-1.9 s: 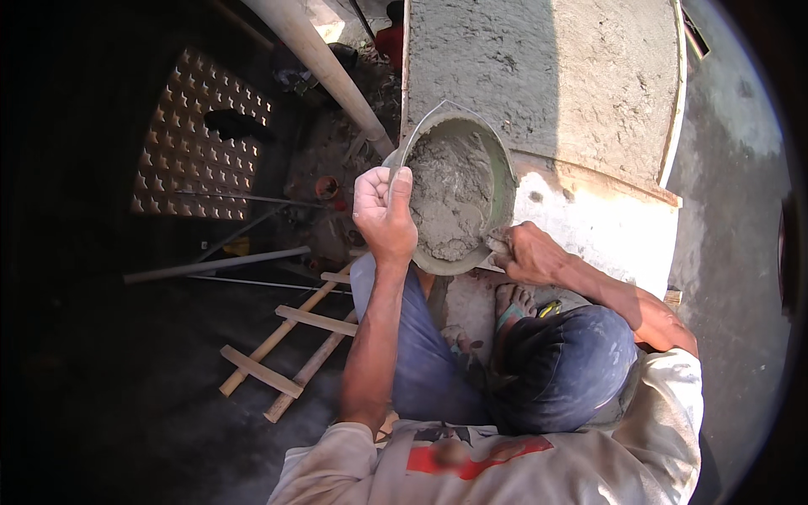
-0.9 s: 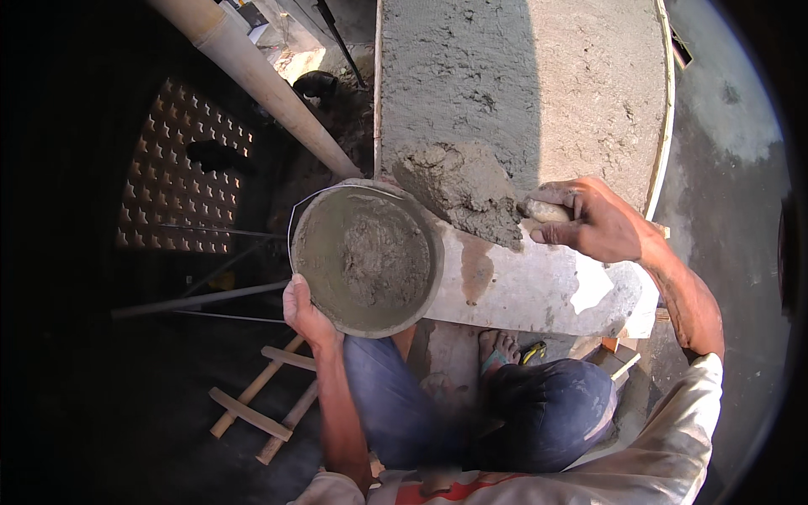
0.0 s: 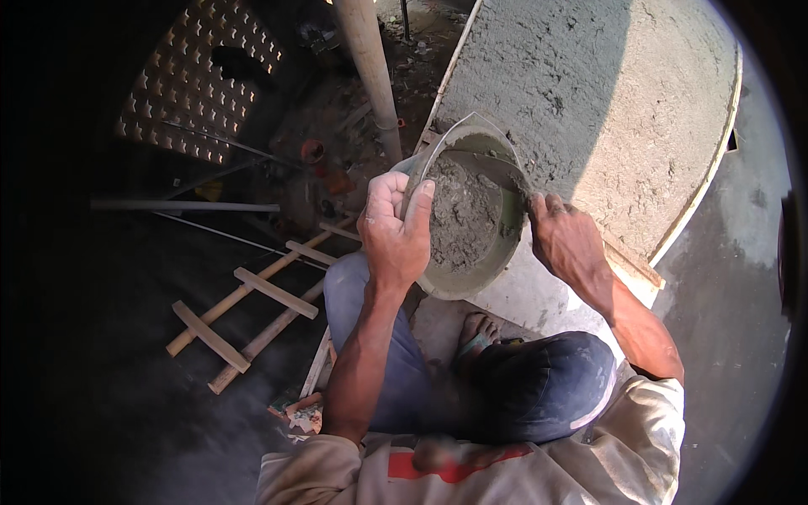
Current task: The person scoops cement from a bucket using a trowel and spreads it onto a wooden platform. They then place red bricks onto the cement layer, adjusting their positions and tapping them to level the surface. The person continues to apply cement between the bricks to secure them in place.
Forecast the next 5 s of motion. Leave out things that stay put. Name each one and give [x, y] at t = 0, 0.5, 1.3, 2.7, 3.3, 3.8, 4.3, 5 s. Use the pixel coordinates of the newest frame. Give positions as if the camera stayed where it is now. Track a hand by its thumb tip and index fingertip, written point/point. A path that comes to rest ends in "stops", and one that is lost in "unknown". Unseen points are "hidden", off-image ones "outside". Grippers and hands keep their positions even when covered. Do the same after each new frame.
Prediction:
green plastic bucket with wire handle: [462, 210] [460, 223] [447, 220] [465, 237] [470, 222] [462, 204] [466, 207] [449, 222]
metal trowel with wooden handle: [500, 174] [465, 227] [448, 265] [495, 247] [463, 267] [533, 240] [566, 207] [447, 234]
left hand: [425, 186]/[413, 190] [412, 194]/[404, 195] [386, 208]/[381, 211] [429, 226]/[419, 222] [426, 196]/[416, 199] [405, 169]/[394, 180] [417, 173]/[406, 181] [390, 187]/[383, 184]
right hand: [543, 225]/[545, 199] [494, 263]/[491, 239] [471, 298]/[480, 294] [522, 267]/[531, 267] [483, 290]/[486, 275] [571, 274]/[566, 279] [594, 266]/[600, 248] [490, 264]/[493, 257]

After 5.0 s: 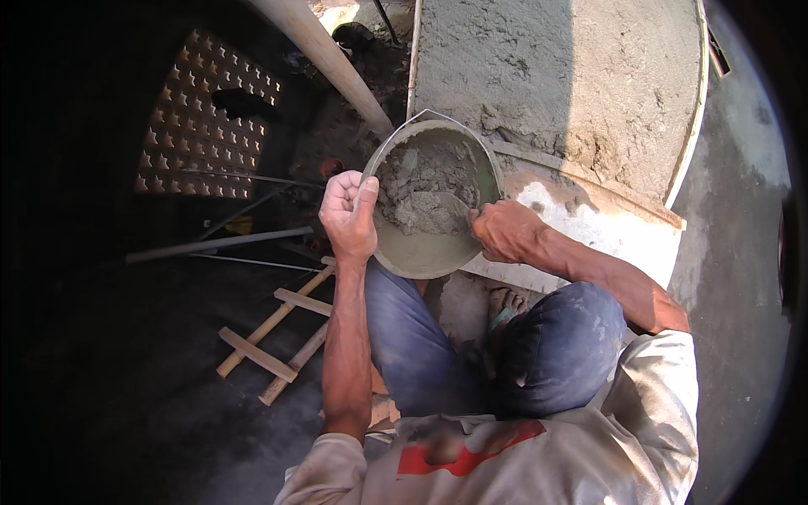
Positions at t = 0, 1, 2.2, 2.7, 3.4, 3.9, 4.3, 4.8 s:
green plastic bucket with wire handle: [432, 198] [446, 210] [428, 178] [435, 177] [443, 180] [445, 194] [439, 190] [451, 192]
metal trowel with wooden handle: [442, 212] [490, 175] [539, 188] [624, 180] [488, 166] [430, 190] [456, 154] [462, 188]
left hand: [370, 179]/[366, 178] [437, 200]/[425, 198] [356, 156]/[358, 167] [369, 155]/[369, 166] [388, 147]/[383, 156] [415, 149]/[409, 148] [402, 149]/[396, 152] [418, 153]/[409, 159]
right hand: [489, 232]/[491, 225] [520, 206]/[527, 203] [578, 220]/[576, 232] [655, 207]/[646, 221] [531, 217]/[537, 195] [476, 207]/[474, 192] [495, 202]/[493, 185] [506, 212]/[510, 204]

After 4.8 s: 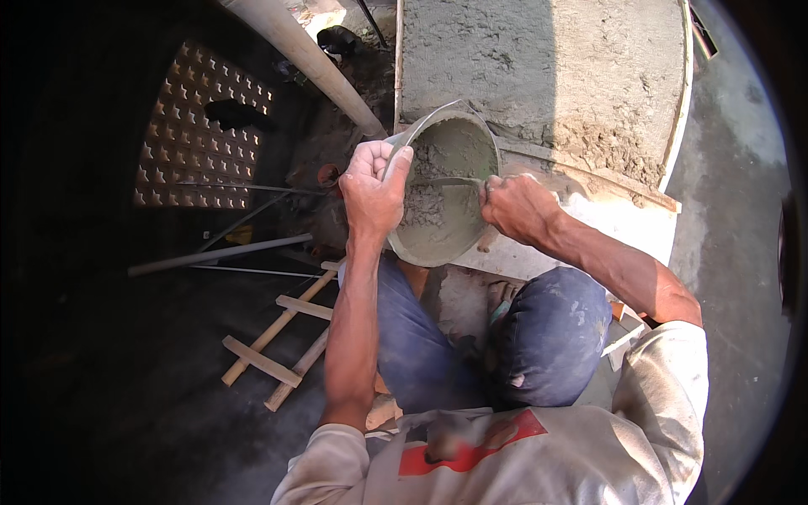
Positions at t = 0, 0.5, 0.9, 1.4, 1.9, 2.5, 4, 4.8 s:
green plastic bucket with wire handle: [439, 187] [441, 203] [437, 197] [427, 170] [424, 170] [426, 169] [434, 175] [458, 158]
metal trowel with wooden handle: [452, 183] [469, 188] [427, 222] [441, 206] [636, 159] [652, 162] [472, 146] [488, 191]
left hand: [405, 150]/[397, 157] [425, 195]/[414, 194] [387, 180]/[380, 182] [361, 151]/[361, 164] [355, 141]/[355, 153] [358, 137]/[356, 148] [427, 160]/[407, 162] [392, 156]/[383, 164]
right hand: [497, 204]/[500, 196] [510, 212]/[513, 206] [456, 247]/[466, 236] [477, 245]/[475, 223] [657, 202]/[661, 198] [666, 214]/[670, 198] [493, 171]/[498, 170] [531, 235]/[530, 238]

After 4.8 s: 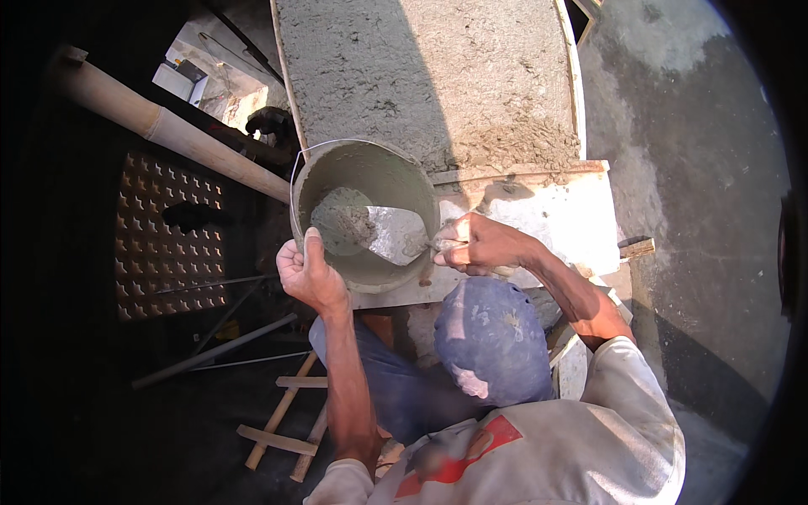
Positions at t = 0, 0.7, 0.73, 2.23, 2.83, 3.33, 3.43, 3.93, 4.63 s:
green plastic bucket with wire handle: [364, 216] [251, 353] [255, 358] [308, 289] hidden hidden hidden hidden hidden
metal trowel with wooden handle: [396, 235] [511, 202] [512, 209] [534, 219] [519, 233] [430, 205] [410, 192] [373, 180] [381, 174]
left hand: [308, 233]/[304, 243] [245, 381]/[244, 379] [251, 384]/[250, 383] [327, 318]/[324, 327] [338, 309]/[329, 306] [371, 310]/[357, 295] [385, 309]/[372, 295] stops
right hand: [445, 258]/[450, 261] [527, 248]/[528, 241] [528, 256]/[529, 250] [544, 252]/[549, 249] [532, 264]/[540, 259] [463, 217]/[454, 197] [447, 207]/[432, 188] [419, 180]/[413, 169] [422, 172]/[427, 169]

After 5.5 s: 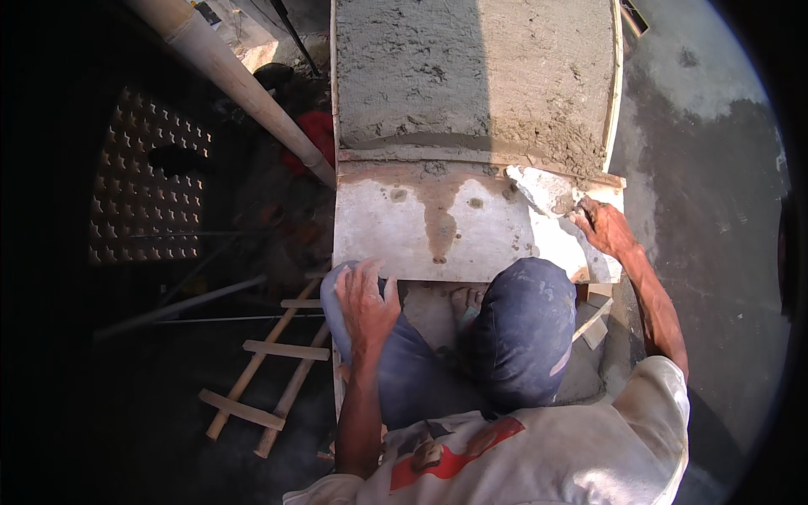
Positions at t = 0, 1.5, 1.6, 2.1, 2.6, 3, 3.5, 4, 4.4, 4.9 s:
metal trowel with wooden handle: [548, 192] [533, 214] [535, 198] [582, 179] [566, 226] [574, 182] [517, 186] [494, 208] stops
left hand: [390, 280]/[380, 263] [380, 282]/[373, 265] [379, 282]/[372, 265] [372, 285]/[364, 268] [367, 287]/[359, 271] [371, 285]/[363, 271] [299, 277]/[290, 275] [327, 314]/[335, 320] [339, 314]/[341, 318] [345, 313]/[348, 318]
right hand: [576, 218]/[582, 204] [566, 214]/[571, 208] [570, 210]/[574, 203] [596, 211]/[591, 224] [551, 216]/[545, 217] [553, 165]/[549, 167] [531, 226]/[531, 217] [567, 232]/[558, 225] [542, 255]/[527, 235] [545, 242]/[528, 233]

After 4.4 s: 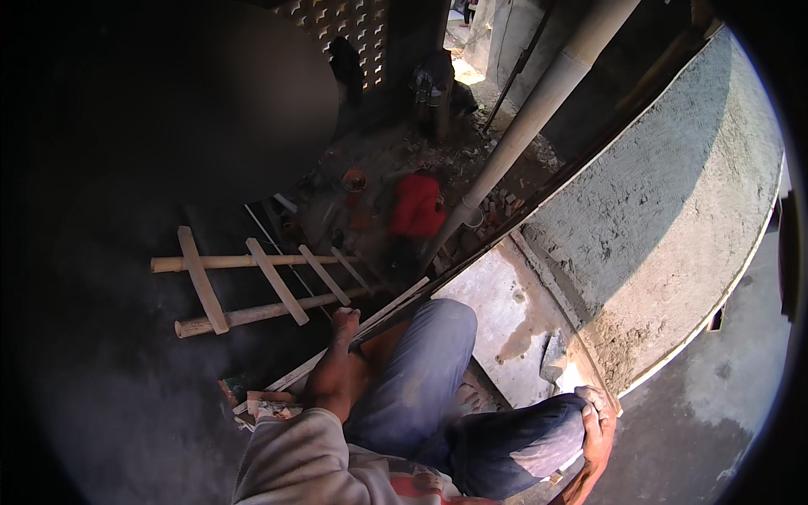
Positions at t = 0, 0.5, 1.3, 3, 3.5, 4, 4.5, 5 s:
plastic bucket full of wet cement: hidden hidden hidden [401, 213] [401, 213] [404, 227] [475, 236] [614, 294]
left hand: [358, 310]/[354, 314] [364, 315]/[359, 319] [366, 313]/[361, 319] [363, 316]/[359, 317] [374, 275]/[350, 270] [385, 227]/[373, 243] [394, 148]/[374, 183] [730, 194]/[683, 173]
right hand: [588, 410]/[583, 393] [596, 404]/[584, 393] [595, 405]/[590, 399] [556, 54]/[569, 56] unknown

